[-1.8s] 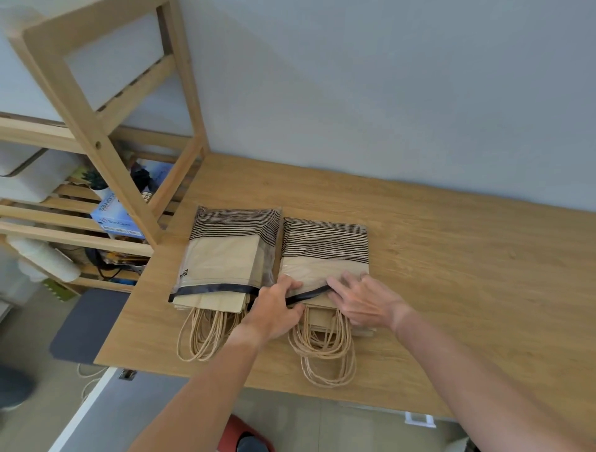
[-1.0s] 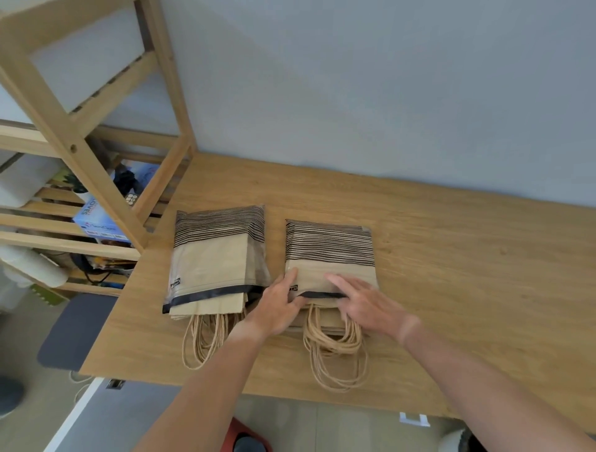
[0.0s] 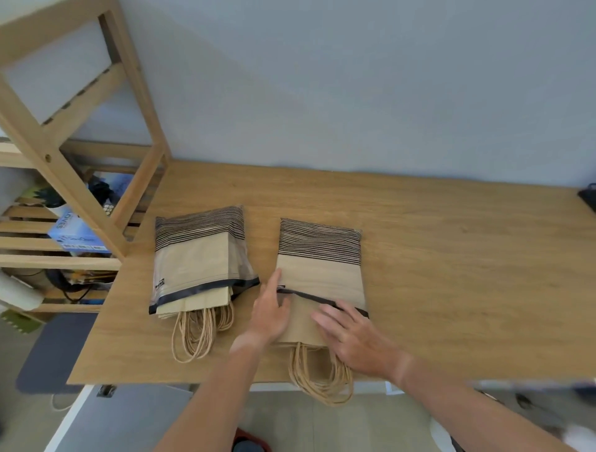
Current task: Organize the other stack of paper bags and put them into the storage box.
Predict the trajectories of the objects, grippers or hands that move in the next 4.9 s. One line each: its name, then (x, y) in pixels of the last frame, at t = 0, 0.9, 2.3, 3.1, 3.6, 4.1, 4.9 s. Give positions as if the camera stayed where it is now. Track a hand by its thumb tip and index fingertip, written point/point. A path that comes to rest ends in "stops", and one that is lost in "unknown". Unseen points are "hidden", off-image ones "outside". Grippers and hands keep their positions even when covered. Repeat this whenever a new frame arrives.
stack of brown paper bags: (309, 322) (324, 352) (314, 350) (289, 383) (270, 309) (267, 297) (259, 301)
left hand: (288, 295)/(280, 268) (285, 355)/(283, 354) (285, 363)/(273, 339) (258, 409)/(266, 412) (276, 365)/(278, 365) (268, 360)/(276, 361) (259, 315)/(265, 301)
right hand: (328, 332)/(324, 328) (334, 397)/(377, 371) (335, 365)/(344, 351) (294, 424)/(285, 421) (270, 351)/(267, 338) (273, 328)/(271, 315) (242, 283)/(263, 273)

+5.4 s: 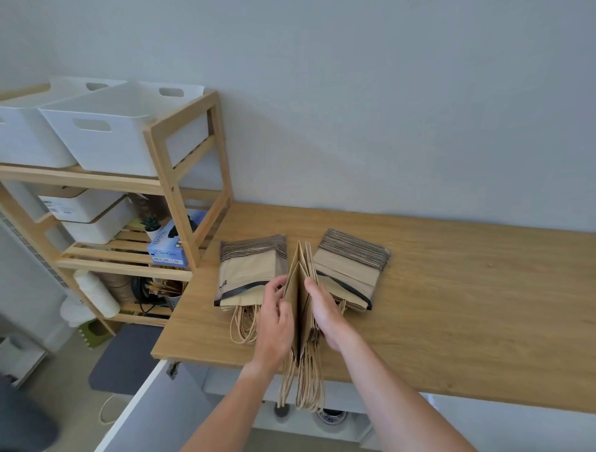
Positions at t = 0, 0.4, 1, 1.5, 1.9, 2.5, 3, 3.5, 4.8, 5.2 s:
stack of brown paper bags: (301, 300) (305, 305) (301, 295) (284, 303) (284, 298) (278, 300) (284, 320) (304, 302) (318, 321) (316, 325)
left hand: (283, 302)/(292, 279) (276, 294)/(290, 275) (304, 299)/(287, 277) (260, 303)/(273, 285) (285, 296)/(281, 283) (276, 300)/(276, 280) (285, 311)/(284, 323) (213, 305)/(225, 298) (298, 309)/(290, 281) (291, 321)/(295, 299)
right hand: (308, 279)/(308, 279) (322, 290)/(318, 292) (300, 283)/(309, 283) (295, 279)/(303, 278) (284, 276)/(289, 280) (293, 271)/(286, 287) (292, 302)/(279, 301) (327, 305)/(327, 294) (337, 311)/(348, 291) (334, 326)/(338, 304)

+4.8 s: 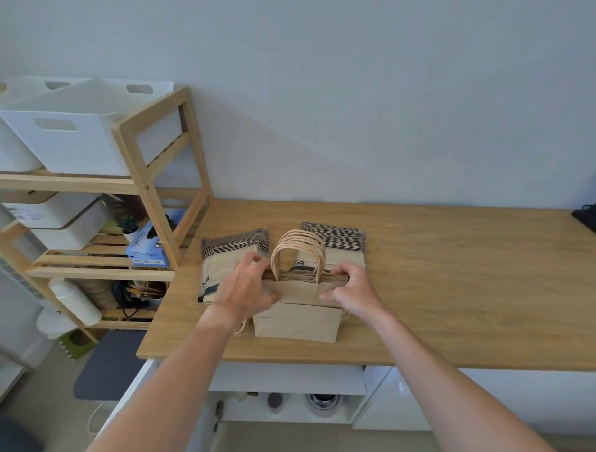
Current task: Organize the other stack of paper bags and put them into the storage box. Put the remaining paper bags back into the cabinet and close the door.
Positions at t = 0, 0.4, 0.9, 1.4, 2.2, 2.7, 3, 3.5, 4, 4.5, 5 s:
narrow striped plastic pack of paper bags: (228, 264) (228, 264) (228, 264) (228, 264) (228, 264) (228, 264) (228, 264) (228, 264) (242, 276) (242, 282) (248, 310)
stack of brown paper bags: (300, 306) (299, 310) (274, 108) (104, 35) (110, 118) (111, 118) (111, 118) (111, 118) hidden hidden hidden
left hand: (281, 297)/(272, 270) (274, 309)/(278, 288) (249, 117)/(243, 102) (66, 47)/(78, 58) (75, 142)/(94, 127) (83, 103)/(90, 98) (107, 84)/(99, 81) (189, 115)/(191, 118) (223, 259)/(205, 246) (245, 299)/(215, 266) (245, 365)/(218, 296)
right hand: (318, 295)/(328, 276) (316, 310)/(319, 290) (293, 112)/(295, 108) (158, 44)/(154, 53) (138, 151)/(138, 139) (125, 143)/(128, 127) (133, 89)/(151, 87) (217, 131)/(233, 122) (233, 261)/(262, 243) (238, 278)/(270, 262) (239, 318)/(274, 298)

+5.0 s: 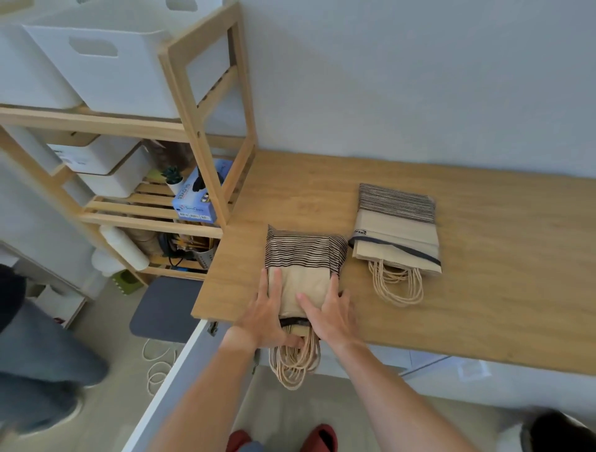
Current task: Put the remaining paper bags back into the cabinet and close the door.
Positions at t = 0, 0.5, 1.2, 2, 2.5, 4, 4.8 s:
wide striped plastic pack of paper bags: (397, 228) (397, 228) (397, 228) hidden hidden (398, 232) (362, 365)
narrow striped plastic pack of paper bags: (303, 280) (297, 403) outside (291, 314) stops
left hand: (305, 342)/(276, 265) (311, 438)/(270, 344) outside/(239, 451) (285, 338)/(276, 305) (278, 332)/(264, 312) (394, 267)/(379, 222) (357, 429)/(333, 349)
right hand: (300, 292)/(336, 272) (292, 385)/(343, 349) outside/(320, 450) (288, 321)/(308, 303) (295, 330)/(312, 312) (405, 239)/(429, 224) (363, 395)/(398, 357)

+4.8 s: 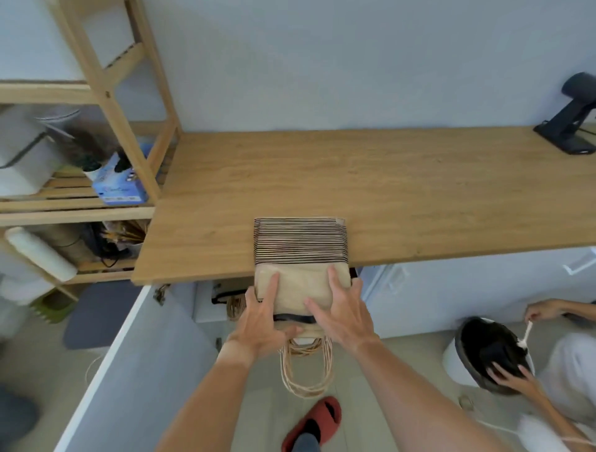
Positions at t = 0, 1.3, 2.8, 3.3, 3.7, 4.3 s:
white cabinet door: (140, 373) (140, 373) (140, 373) (173, 407) (221, 385) (267, 359)
left hand: (305, 328)/(275, 271) (307, 303)/(295, 278) outside outside outside (358, 416)/(348, 368)
right hand: (305, 296)/(330, 264) (313, 288)/(321, 274) outside outside outside (415, 438)/(413, 385)

